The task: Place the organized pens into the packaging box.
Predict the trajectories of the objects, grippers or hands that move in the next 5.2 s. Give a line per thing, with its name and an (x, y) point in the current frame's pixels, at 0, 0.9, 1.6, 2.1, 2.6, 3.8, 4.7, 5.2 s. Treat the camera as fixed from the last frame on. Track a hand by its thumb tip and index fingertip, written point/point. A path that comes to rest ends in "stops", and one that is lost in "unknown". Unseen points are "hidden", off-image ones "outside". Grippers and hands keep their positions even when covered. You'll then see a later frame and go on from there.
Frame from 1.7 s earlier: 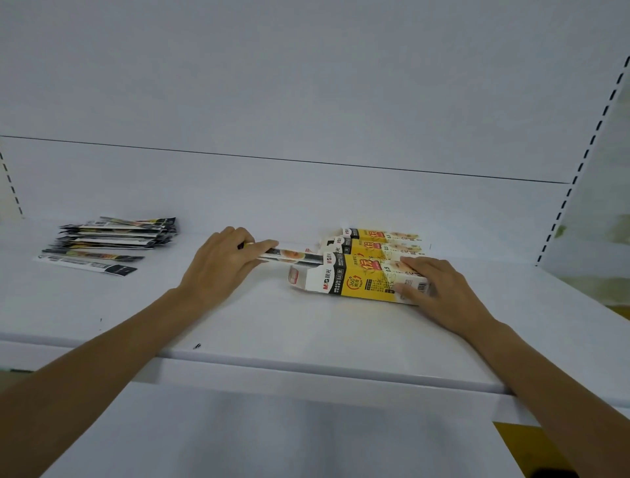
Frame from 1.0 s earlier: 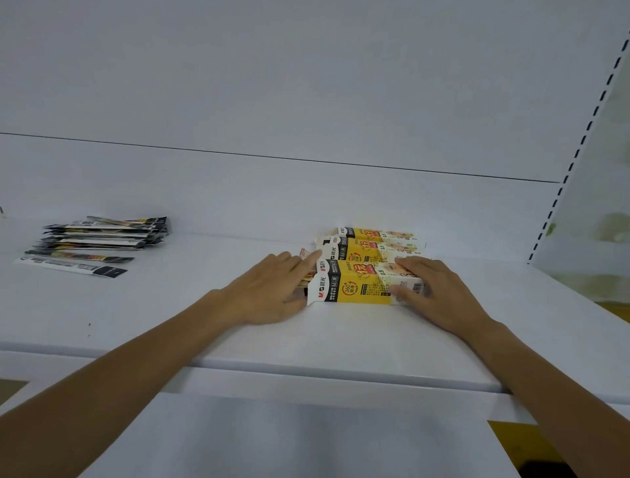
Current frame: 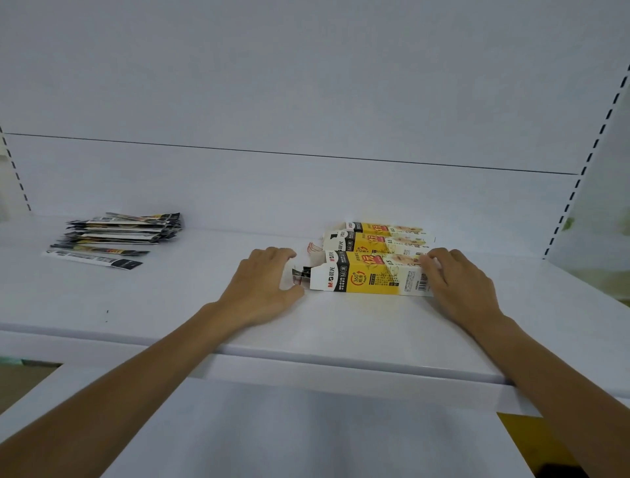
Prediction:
yellow and white packaging box: (372, 274) (371, 274) (378, 270) (396, 270) stops
bunch of pens in printed sleeves: (96, 257) (96, 257) (96, 257) (89, 256) (75, 252) (30, 213) (59, 257) (65, 257)
left hand: (303, 282)/(299, 251) (313, 273)/(322, 265) (281, 264)/(298, 262) (105, 244)/(120, 235) (45, 251)/(63, 239) (31, 232)/(25, 233) (27, 251)/(48, 242) (33, 249)/(48, 237)
right hand: (425, 257)/(426, 260) (425, 259)/(426, 259) (423, 254)/(431, 244) (221, 197)/(230, 173) (99, 262)/(120, 246) (109, 210)/(126, 229) (111, 224)/(120, 213) (114, 230)/(119, 218)

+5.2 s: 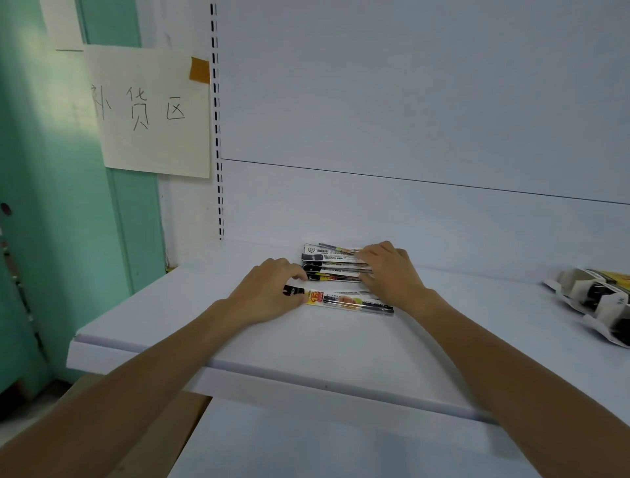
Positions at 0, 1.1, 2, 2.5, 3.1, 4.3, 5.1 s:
yellow and white packaging box: (617, 321) (617, 321) (617, 321) (617, 321) (617, 321) (607, 320) (584, 320)
bunch of pens in printed sleeves: (339, 301) (339, 301) (372, 301) (485, 293) (612, 309) (583, 310) (622, 323)
left hand: (308, 291)/(310, 275) (306, 254)/(301, 241) (353, 299)/(357, 274) (441, 301)/(478, 272) (604, 355)/(592, 333) (579, 332)/(543, 311) (616, 338)/outside
right hand: (362, 269)/(356, 255) (346, 275)/(357, 276) (376, 309)/(387, 300) (499, 310)/(492, 285) outside/(617, 300) outside outside

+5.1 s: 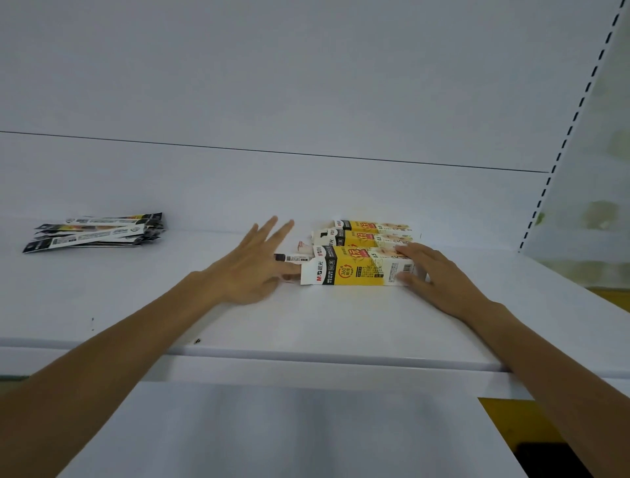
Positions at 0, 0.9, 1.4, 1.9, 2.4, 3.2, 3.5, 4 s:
yellow and white packaging box: (360, 267) (355, 265) (357, 266) (369, 266) (386, 267) stops
bunch of pens in printed sleeves: hidden hidden hidden hidden hidden (77, 240) (80, 261) (35, 261)
left hand: (282, 271)/(310, 260) (296, 253)/(303, 247) (310, 258)/(308, 279) (324, 267)/(317, 286) (192, 261)/(196, 250) (41, 243)/(62, 227) (41, 247)/(50, 229) outside/(15, 245)
right hand: (398, 272)/(394, 245) (398, 271)/(396, 246) (396, 270)/(398, 244) (414, 265)/(412, 249) (305, 210)/(311, 181) (96, 236)/(114, 231) (96, 223)/(116, 217) (44, 244)/(69, 231)

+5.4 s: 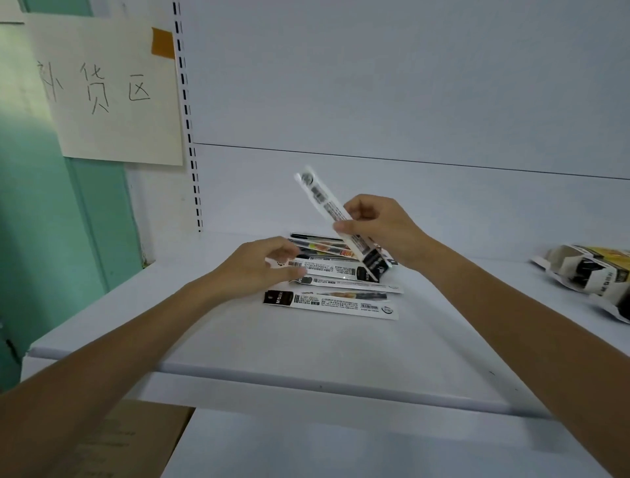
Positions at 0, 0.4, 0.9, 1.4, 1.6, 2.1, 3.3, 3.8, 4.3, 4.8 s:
yellow and white packaging box: (620, 304) (620, 304) (620, 304) (620, 304) (620, 304) (620, 304) (600, 301) (595, 301) (593, 301) (587, 300)
bunch of pens in printed sleeves: (331, 303) (331, 303) (331, 300) (380, 288) (430, 288) (567, 301) (600, 295) (598, 296) (620, 301) (622, 303)
left hand: (308, 270)/(304, 254) (273, 241)/(286, 239) (302, 302)/(301, 285) (351, 279)/(347, 281) (395, 274)/(390, 280) (552, 307)/(548, 285) (583, 293)/(566, 286) (581, 297)/(566, 291) (612, 300)/(595, 288) (612, 301)/(588, 269)
right hand: (333, 228)/(338, 219) (344, 224)/(339, 199) (337, 314)/(337, 299) (389, 288)/(393, 284) (452, 305)/(432, 278) (585, 306)/(577, 295) outside outside outside outside

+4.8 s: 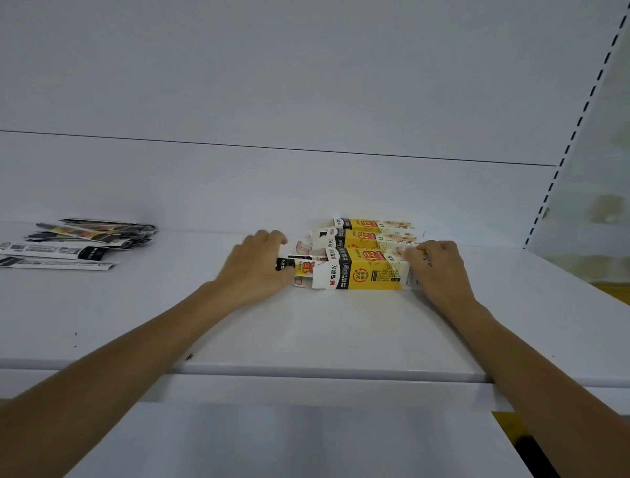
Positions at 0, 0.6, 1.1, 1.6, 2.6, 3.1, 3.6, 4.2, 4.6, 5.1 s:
yellow and white packaging box: (367, 269) (363, 267) (361, 266) (364, 266) (362, 267) (362, 268) (372, 262) (416, 265) stops
left hand: (290, 263)/(285, 236) (305, 259)/(295, 255) (286, 264)/(297, 257) (314, 278)/(311, 258) (326, 291)/(328, 262) (315, 295)/(333, 262) (258, 291)/(277, 258) (11, 264)/(35, 245) outside/(8, 237) outside
right hand: (409, 248)/(411, 250) (410, 249)/(411, 251) (410, 248)/(414, 249) (411, 249)/(413, 249) (419, 240)/(414, 253) (399, 248)/(413, 244) (394, 253)/(411, 253) (124, 226)/(135, 200) (80, 263)/(84, 255) (87, 259)/(78, 253)

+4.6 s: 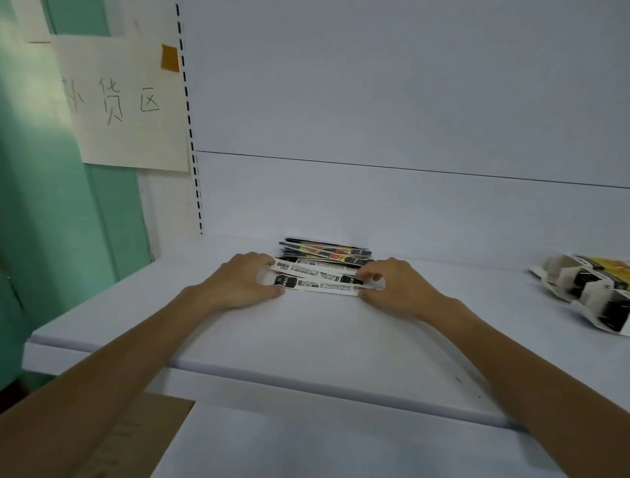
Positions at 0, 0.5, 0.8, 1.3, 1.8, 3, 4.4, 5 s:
yellow and white packaging box: (610, 309) (610, 309) (610, 309) (610, 309) (610, 309) (610, 309) (610, 309) (569, 300)
bunch of pens in printed sleeves: (321, 281) (316, 277) (314, 279) (307, 293) (310, 293) (329, 293) (451, 302) (563, 294)
left hand: (285, 284)/(276, 257) (273, 278)/(265, 282) (311, 287)/(283, 316) (272, 289)/(278, 276) (275, 289)/(269, 270) (298, 295)/(299, 270) (423, 312)/(416, 296) (545, 303)/(519, 302)
right hand: (359, 291)/(353, 281) (365, 287)/(369, 282) (330, 275)/(344, 280) (336, 275)/(336, 269) (342, 274)/(342, 282) (363, 267)/(373, 264) (473, 322)/(465, 304) outside

